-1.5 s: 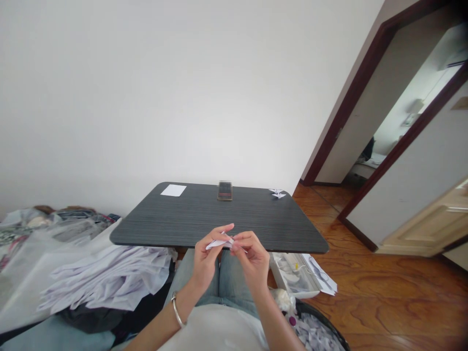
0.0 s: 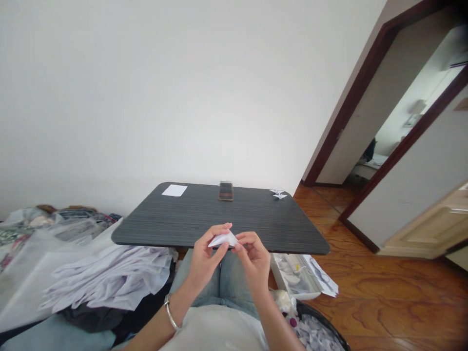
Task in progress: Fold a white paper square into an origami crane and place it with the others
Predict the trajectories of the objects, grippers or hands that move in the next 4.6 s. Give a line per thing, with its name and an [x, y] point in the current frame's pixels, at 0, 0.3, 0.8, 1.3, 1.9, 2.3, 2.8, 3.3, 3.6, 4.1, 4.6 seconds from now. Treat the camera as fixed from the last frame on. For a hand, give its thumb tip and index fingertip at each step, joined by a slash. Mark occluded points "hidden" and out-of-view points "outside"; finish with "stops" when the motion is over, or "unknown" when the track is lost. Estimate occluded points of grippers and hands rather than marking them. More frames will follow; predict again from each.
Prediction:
left hand: [228, 243]/[230, 236] [230, 243]/[232, 234] [229, 246]/[233, 235] [229, 244]/[235, 236] [229, 245]/[235, 237] [228, 242]/[232, 238] [228, 245]/[231, 239] [222, 239]/[228, 231] stops
right hand: [237, 245]/[236, 246] [234, 243]/[235, 238] [235, 243]/[234, 238] [234, 243]/[234, 237] [232, 246]/[232, 235] [231, 247]/[230, 237] [234, 249]/[231, 241] stops

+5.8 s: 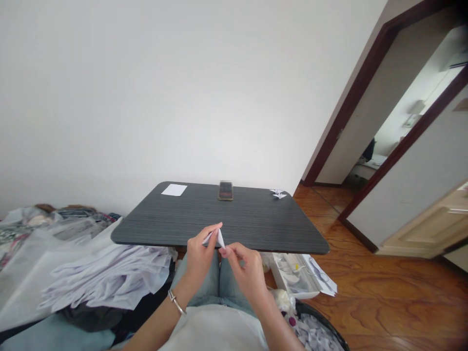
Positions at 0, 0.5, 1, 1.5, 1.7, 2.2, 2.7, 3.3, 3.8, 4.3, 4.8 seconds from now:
folded white origami paper: [220, 238] [225, 240] [226, 243] [229, 236] [227, 237] [222, 238] [230, 236] [229, 236] [230, 236] [227, 237] [228, 248]
left hand: [217, 232]/[221, 226] [224, 232]/[231, 231] [215, 227]/[231, 228] [226, 237]/[224, 237] [227, 237]/[227, 236] [222, 232]/[218, 222] [228, 239]/[223, 226] [224, 233]/[226, 228] [229, 238]/[228, 236] stops
right hand: [228, 248]/[221, 254] [230, 240]/[226, 247] [230, 242]/[230, 248] [234, 238]/[233, 245] [230, 241]/[230, 246] [228, 242]/[225, 250] [238, 236]/[236, 245] [236, 237]/[233, 248] [236, 237]/[234, 246] [237, 236]/[233, 247] [230, 242]/[227, 240]

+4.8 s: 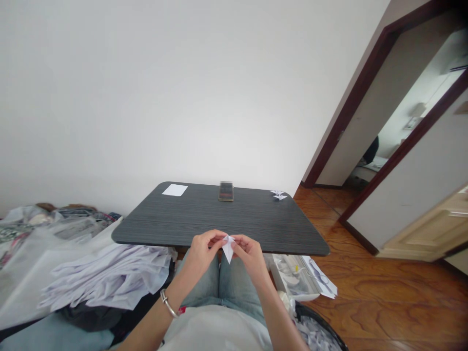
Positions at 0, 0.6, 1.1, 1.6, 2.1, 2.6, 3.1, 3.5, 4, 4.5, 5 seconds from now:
folded white origami paper: [228, 249] [226, 249] [226, 240] [229, 236] [232, 240] [232, 242] [224, 247] [224, 240] [225, 242] [229, 244] [231, 239]
left hand: [226, 240]/[230, 239] [228, 243]/[225, 247] [227, 238]/[224, 244] [226, 237]/[222, 248] [226, 237]/[226, 250] [225, 240]/[224, 254] [223, 231]/[221, 241] [221, 232]/[218, 239] [219, 237]/[218, 241] [227, 250]/[226, 248] [226, 242]/[227, 234]
right hand: [231, 242]/[228, 240] [229, 244]/[230, 251] [225, 245]/[229, 250] [231, 240]/[234, 248] [233, 238]/[235, 249] [230, 241]/[231, 249] [222, 249]/[228, 257] [227, 243]/[229, 251] [232, 243]/[234, 247] [236, 240]/[236, 236] [237, 240]/[237, 235]

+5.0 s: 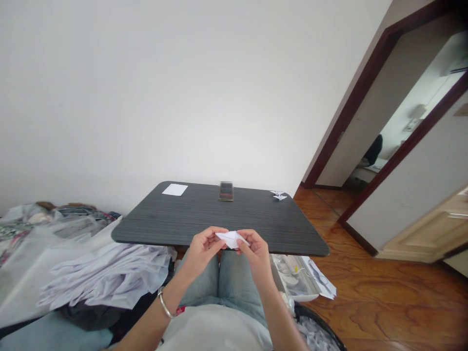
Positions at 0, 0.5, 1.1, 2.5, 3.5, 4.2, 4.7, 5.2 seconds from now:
folded white origami paper: [231, 239] [231, 242] [232, 244] [230, 244] [230, 241] [226, 247] stops
left hand: [226, 242]/[227, 234] [229, 245]/[231, 236] [232, 239]/[230, 237] [226, 244]/[230, 241] [230, 240]/[231, 239] [228, 241]/[230, 245] stops
right hand: [237, 239]/[237, 234] [238, 239]/[234, 239] [238, 239]/[235, 244] [238, 238]/[236, 244] [239, 236]/[238, 245] [233, 242]/[235, 248] [233, 244]/[234, 248] [234, 244]/[233, 244]

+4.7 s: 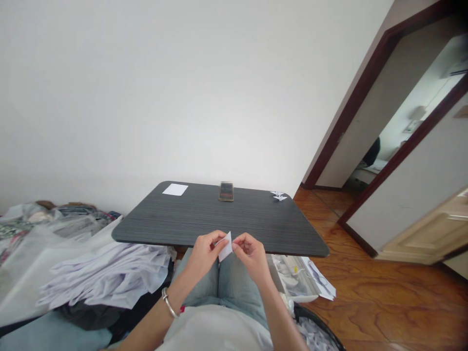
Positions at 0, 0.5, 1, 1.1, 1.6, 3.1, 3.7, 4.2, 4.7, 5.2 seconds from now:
folded white origami paper: [226, 247] [226, 247] [227, 247] [227, 247] [228, 244] [230, 237] [228, 233] stops
left hand: [228, 240]/[230, 244] [228, 240]/[230, 243] [228, 240]/[231, 242] [228, 240]/[230, 242] [225, 237]/[229, 225] [227, 243]/[228, 247] [225, 236]/[230, 241] [227, 236]/[230, 239] [227, 237]/[231, 235] [230, 240]/[227, 242]
right hand: [233, 244]/[234, 248] [234, 244]/[233, 244] [237, 243]/[231, 243] [235, 244]/[230, 244] [233, 244]/[236, 248] [239, 239]/[240, 230] [233, 243]/[233, 230] stops

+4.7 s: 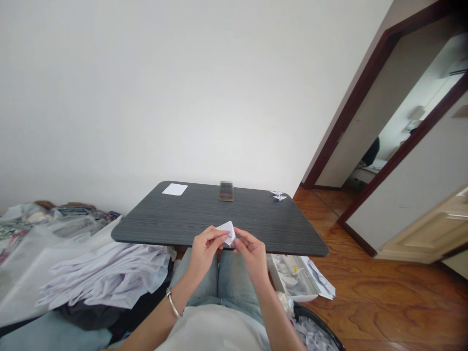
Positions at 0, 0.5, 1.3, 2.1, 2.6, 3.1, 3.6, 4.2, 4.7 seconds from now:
folded white origami paper: [227, 233] [228, 232] [234, 232] [241, 234] [234, 240] [232, 242] [231, 245] [226, 250] [227, 253]
left hand: [227, 237]/[230, 235] [230, 240]/[227, 242] [231, 241]/[227, 239] [235, 246]/[237, 234] [230, 238]/[230, 225] [229, 239]/[231, 240] [228, 238]/[228, 238] [230, 238]/[234, 242] [233, 240]/[235, 243]
right hand: [235, 239]/[232, 229] [233, 241]/[234, 228] [237, 237]/[239, 227] [238, 236]/[237, 231] [235, 241]/[231, 234] [234, 244]/[229, 233] [232, 244]/[226, 236] [229, 248]/[225, 250] [230, 247]/[225, 250]

